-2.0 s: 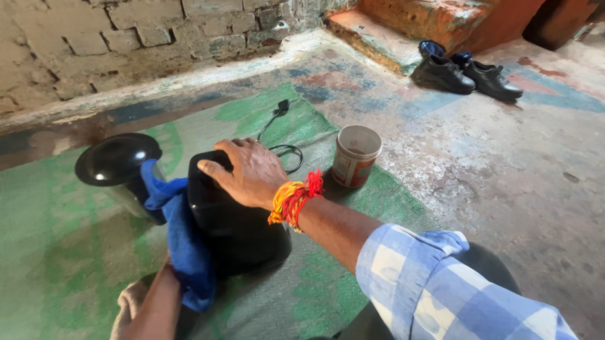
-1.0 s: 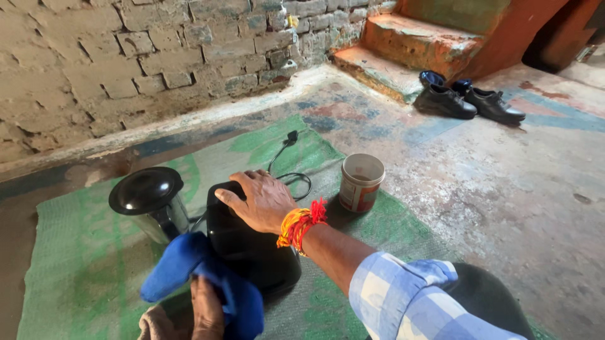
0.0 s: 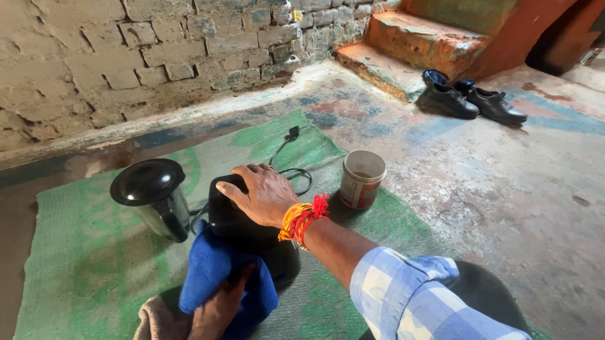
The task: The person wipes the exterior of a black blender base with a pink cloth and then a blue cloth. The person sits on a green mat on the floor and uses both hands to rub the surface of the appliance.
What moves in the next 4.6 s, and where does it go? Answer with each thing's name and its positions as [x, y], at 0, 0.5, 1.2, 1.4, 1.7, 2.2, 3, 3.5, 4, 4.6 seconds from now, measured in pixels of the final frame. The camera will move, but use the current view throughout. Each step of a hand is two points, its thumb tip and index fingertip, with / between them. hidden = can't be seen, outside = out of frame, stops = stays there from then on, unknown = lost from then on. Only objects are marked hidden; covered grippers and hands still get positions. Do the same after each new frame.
blue cloth: [223, 276] [229, 273] [226, 287] [226, 290] [231, 286] [261, 281] [242, 284] [256, 282] [273, 277] [244, 302]
left hand: [243, 280]/[251, 264] [261, 258]/[250, 238] [226, 258]/[209, 257] [229, 259]/[214, 263] [241, 255]/[231, 265] [278, 249]/[275, 260] [222, 259]/[232, 284] [251, 254]/[261, 286] [273, 250]/[279, 259] [213, 283]/[205, 287]

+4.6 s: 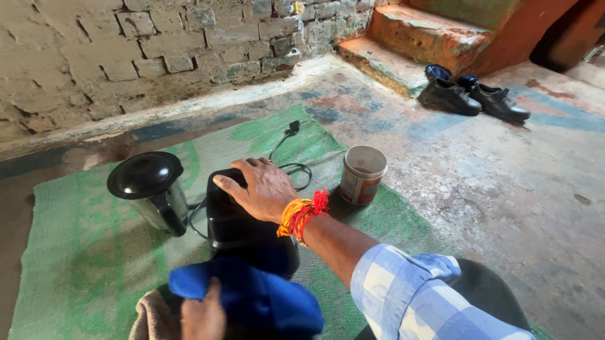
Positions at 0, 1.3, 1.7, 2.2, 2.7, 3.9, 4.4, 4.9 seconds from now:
blue cloth: [244, 295] [196, 293] [204, 292] [202, 290] [204, 287] [219, 283] [211, 287] [209, 286]
left hand: [212, 276]/[205, 279] [166, 282]/[159, 280] [230, 257]/[233, 263] [229, 257]/[231, 270] [231, 261]/[233, 276] [243, 261]/[245, 271] [206, 263]/[212, 270] [232, 262]/[232, 271]

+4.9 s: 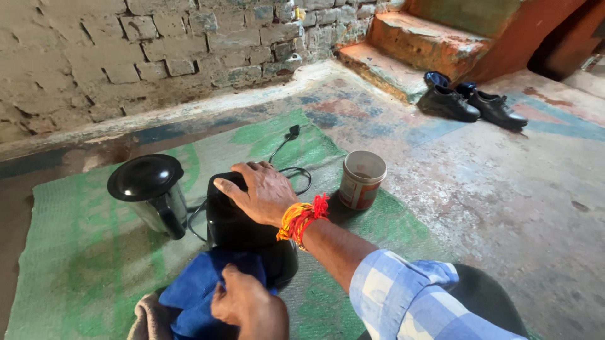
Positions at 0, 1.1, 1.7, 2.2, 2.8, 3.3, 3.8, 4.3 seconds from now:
blue cloth: [208, 291] [236, 287] [215, 290] [220, 290] [216, 267] [225, 264] stops
left hand: [232, 266]/[232, 275] [251, 264]/[250, 273] [232, 266]/[233, 273] [197, 265]/[200, 269] [168, 226]/[177, 220] [212, 218]/[197, 194] [219, 215]/[199, 212] [205, 199]/[210, 209]

